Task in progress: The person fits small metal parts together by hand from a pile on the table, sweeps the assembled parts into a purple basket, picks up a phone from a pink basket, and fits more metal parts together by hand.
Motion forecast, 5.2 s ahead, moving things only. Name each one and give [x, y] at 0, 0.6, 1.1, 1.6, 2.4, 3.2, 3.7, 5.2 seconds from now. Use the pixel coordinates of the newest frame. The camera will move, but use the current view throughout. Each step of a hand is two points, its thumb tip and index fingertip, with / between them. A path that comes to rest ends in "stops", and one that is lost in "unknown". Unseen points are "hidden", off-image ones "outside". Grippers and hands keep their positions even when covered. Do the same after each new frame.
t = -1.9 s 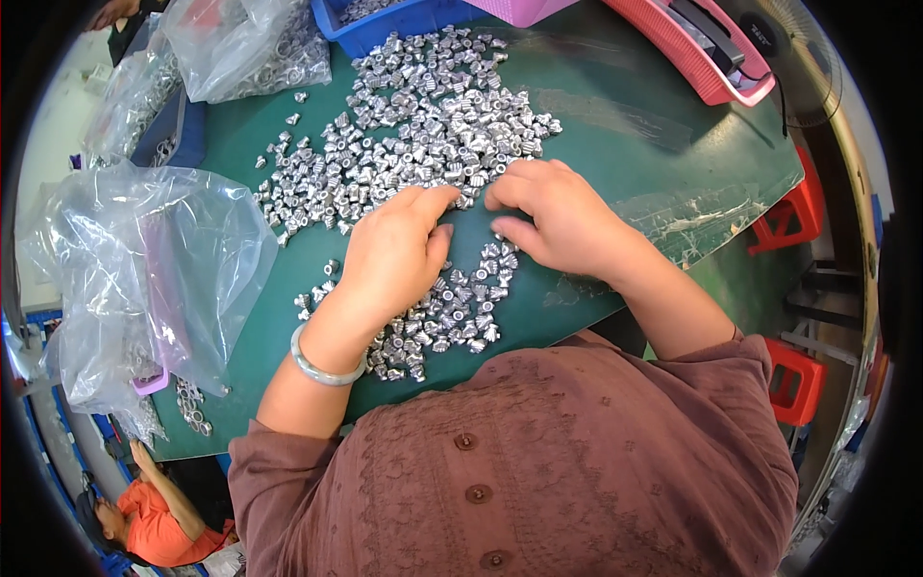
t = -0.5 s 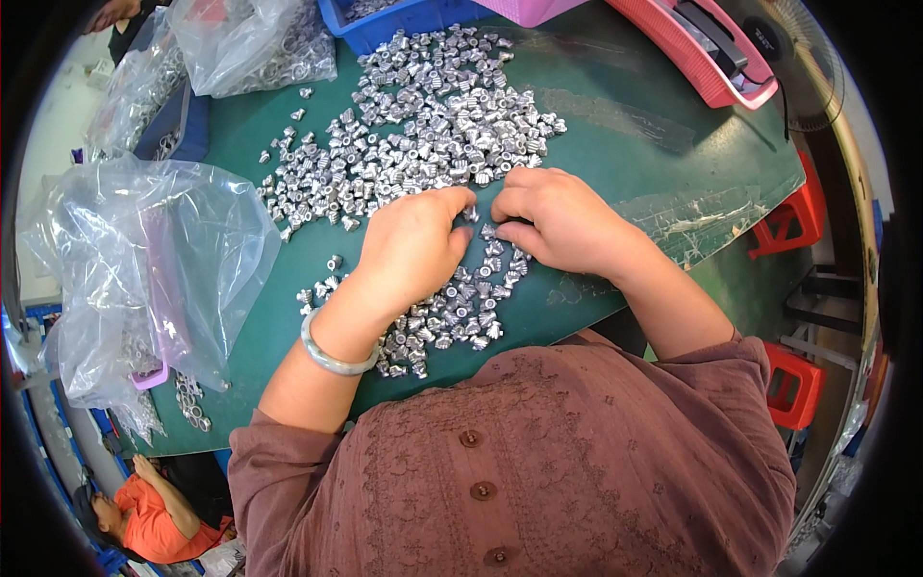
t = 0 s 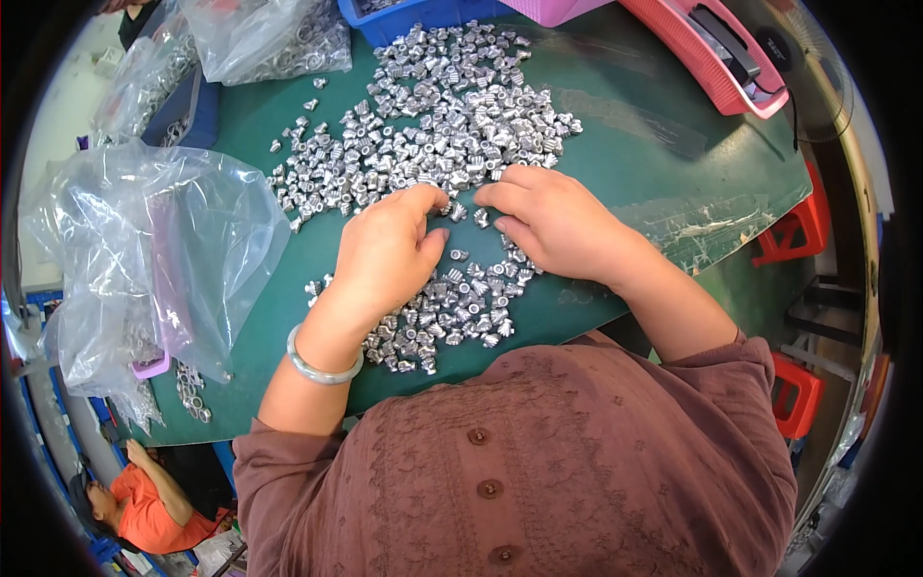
left hand: [438, 234]/[439, 207] [409, 236]/[408, 214] [417, 237]/[413, 212] [420, 239]/[414, 227] [421, 223]/[423, 195] [419, 221]/[411, 208] [411, 218]/[410, 212] [418, 218]/[414, 202]
right hand: [497, 231]/[493, 218] [477, 235]/[475, 221] [460, 217]/[468, 210] [450, 216]/[450, 207] [448, 201]/[459, 192] [463, 217]/[467, 214] [458, 205]/[458, 200] [446, 201]/[443, 189]

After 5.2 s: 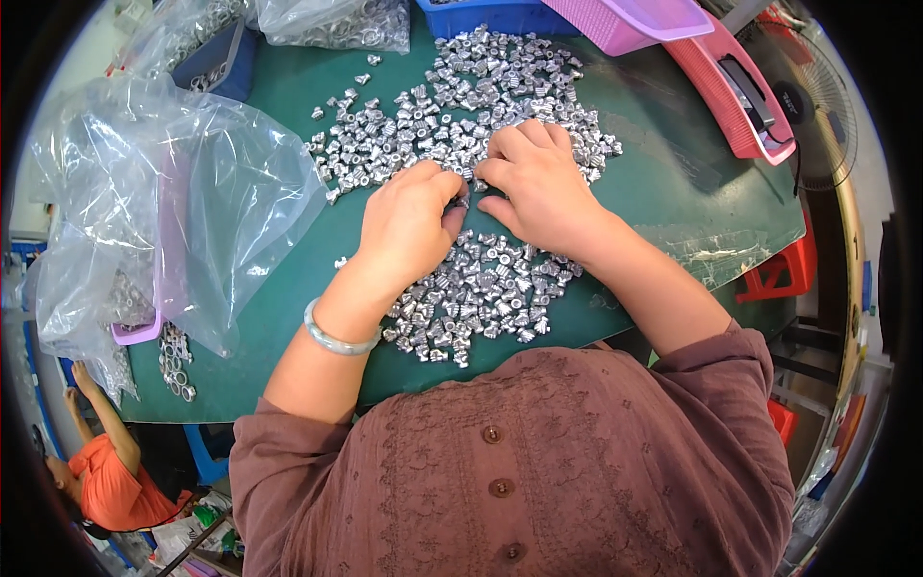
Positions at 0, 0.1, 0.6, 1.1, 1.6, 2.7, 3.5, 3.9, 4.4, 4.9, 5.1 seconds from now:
small pile of silver metal parts: [472, 296] [472, 296] [472, 296] [472, 296] [472, 296] [472, 296] [472, 296] [472, 296] [472, 296] [472, 296] [452, 300]
small silver metal part: hidden hidden hidden [462, 215] [463, 192] hidden hidden hidden hidden hidden hidden
small silver metal part: hidden hidden hidden hidden hidden [447, 195] [485, 206] [478, 198] [482, 199] hidden hidden
left hand: [459, 209]/[458, 193] [457, 217]/[458, 200] [456, 224]/[449, 205] [460, 232]/[450, 215] [451, 189]/[456, 197] [438, 207]/[446, 190] [478, 216]/[475, 210] [468, 204]/[476, 205] [469, 201]/[476, 211] [412, 192]/[408, 186] [416, 338]/[400, 232]
right hand: [489, 198]/[489, 185] [488, 199]/[487, 185] [494, 214]/[492, 195] [497, 214]/[496, 202] [505, 229]/[504, 224] [530, 207]/[523, 201] [503, 214]/[503, 203] [497, 211]/[499, 195] [500, 207]/[502, 192] [503, 264]/[496, 236] [536, 351]/[488, 259]

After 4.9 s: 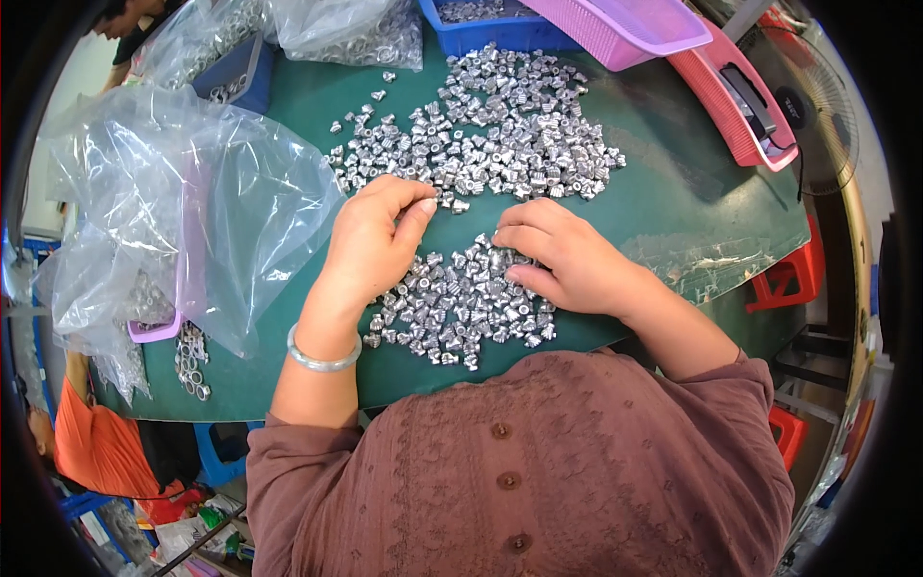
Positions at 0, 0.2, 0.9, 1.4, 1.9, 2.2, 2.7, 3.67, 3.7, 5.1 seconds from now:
purple plastic basket: [623, 25] [623, 25] [623, 25] outside [286, 493] [295, 509] [348, 440] [438, 423] [435, 422] [415, 438]
small pile of silver metal parts: [464, 303] [463, 305] [475, 312] [475, 312] [475, 312] [475, 312] [443, 302] [427, 383] [419, 374] [390, 465]
left hand: [427, 204]/[424, 198] [429, 342]/[416, 241] [459, 357]/[444, 254] [423, 338]/[341, 242] [247, 514]/[235, 466] [280, 544]/[285, 514] [303, 456]/[317, 424] [412, 426]/[416, 413] [414, 424]/[417, 412] [400, 445]/[396, 418]
right hand: [513, 273]/[506, 246] [544, 357]/[499, 268] [510, 299]/[478, 218] [628, 51]/[634, 45] [440, 479]/[416, 487] [499, 289]/[480, 227] [477, 294]/[464, 220] [412, 323]/[385, 283] [411, 280]/[388, 241] [383, 456]/[346, 440]

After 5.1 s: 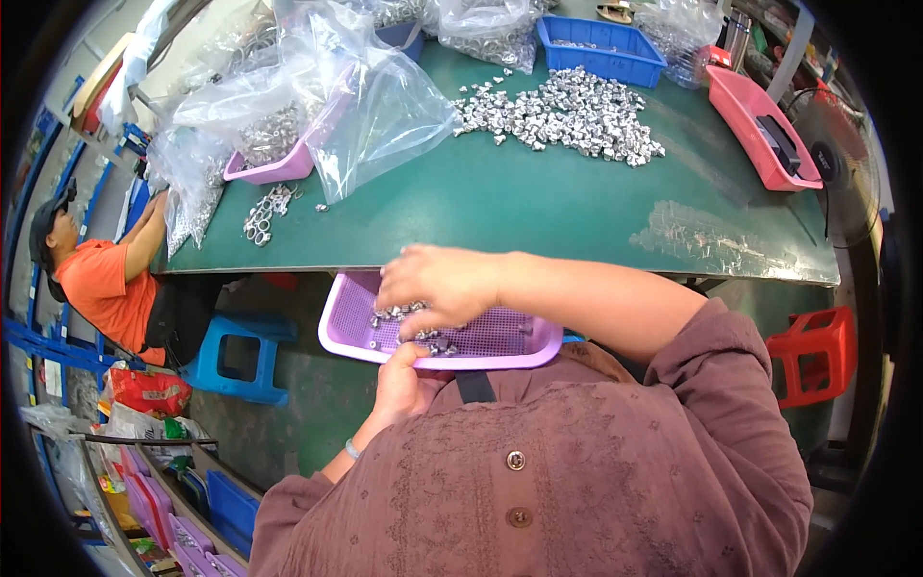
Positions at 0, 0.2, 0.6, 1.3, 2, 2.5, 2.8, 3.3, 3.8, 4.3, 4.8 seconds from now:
purple plastic basket: [444, 329] [416, 323] [318, 365] [350, 233] [364, 190] [356, 193] [355, 181] [376, 151] stops
empty clear plastic bag: [366, 104] [366, 104] [367, 98] [558, 10] [706, 7] [604, 29] [609, 33] [620, 33] [629, 39] stops
small pile of silver metal parts: [414, 326] [413, 312] [322, 368] [369, 208] [391, 178] [387, 175] [387, 169] [412, 133] stops
large pile of silver metal parts: [570, 115] [570, 115] [570, 115] [570, 115] [570, 115] [570, 115] [570, 115] [570, 115] [557, 141] [577, 121] [562, 158]
left hand: [423, 347]/[428, 329] [392, 364]/[407, 346] [298, 435]/[301, 397] [251, 248]/[274, 232] [304, 170]/[316, 176] [297, 187]/[303, 185] [296, 175]/[301, 165] [332, 154]/[315, 119] [537, 232]/[543, 194] [510, 187]/[469, 146] [518, 182]/[480, 145]
right hand: [406, 332]/[379, 305] [445, 196]/[436, 176] [447, 153]/[449, 148] [668, 1]/outside outside [652, 52]/[644, 46] [666, 71]/[660, 68] [693, 78]/[682, 69] [491, 98]/[491, 82] [490, 155]/[479, 146] [485, 119]/[480, 104]

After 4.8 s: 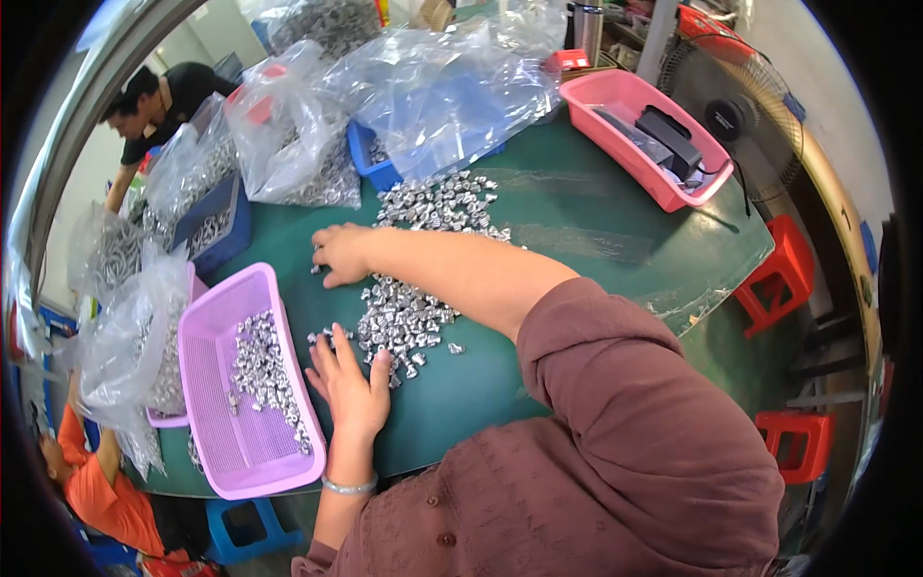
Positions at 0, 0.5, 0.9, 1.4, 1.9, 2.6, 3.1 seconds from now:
phone in a clear pouch: [632, 138] [632, 138] [632, 138] [632, 138] [632, 138] [664, 122] [670, 125]
left hand: [383, 355]/[331, 328] [398, 390]/[354, 351] [402, 414]/[361, 378] [403, 411]/[364, 375] [405, 414]/[365, 379] [392, 422]/[359, 384] [398, 424]/[350, 384]
right hand: [326, 287]/[316, 264] [488, 160]/[488, 157] [608, 142]/[616, 121] [603, 145]/[610, 115] [606, 147]/[618, 127] [603, 130]/[616, 122] [583, 119]/[602, 126]

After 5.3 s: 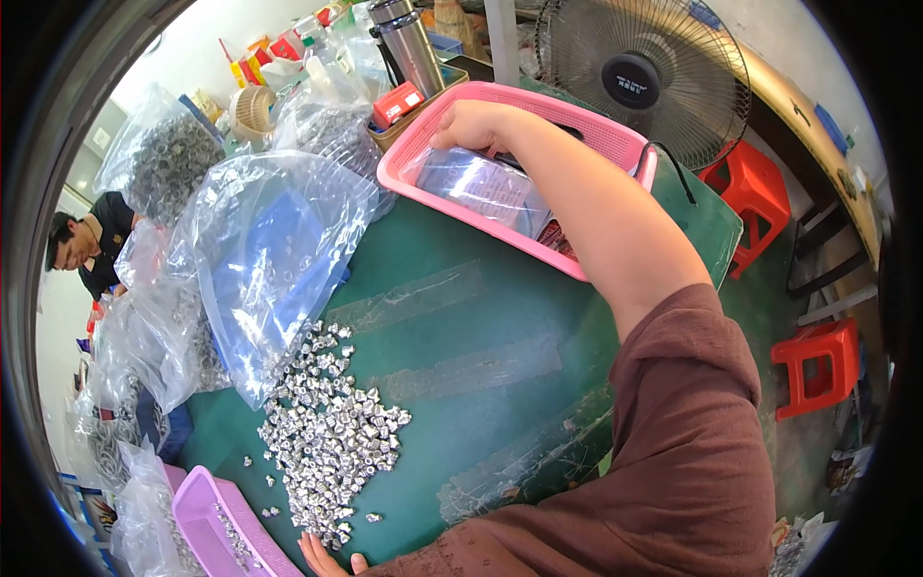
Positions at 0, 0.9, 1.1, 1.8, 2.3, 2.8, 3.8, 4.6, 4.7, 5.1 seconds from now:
phone in a clear pouch: [483, 188] [446, 121] [445, 121] [440, 127] [422, 132] stops
left hand: [367, 553]/[309, 531] [366, 551]/[312, 532] [369, 552]/[314, 534] [372, 552]/[313, 532] [369, 550]/[313, 531] [370, 552]/[314, 532] [371, 547]/[316, 526] [371, 522]/[321, 495] [372, 522]/[324, 495] [387, 525]/[356, 498]
right hand: [431, 145]/[437, 143] [432, 54]/[435, 63] [438, 56]/[439, 66] [429, 65]/[430, 67] [426, 70]/[426, 65] [430, 79]/[430, 62] [441, 33]/[458, 4] [364, 483]/[325, 442] [367, 490]/[327, 452] [404, 500]/[370, 492]

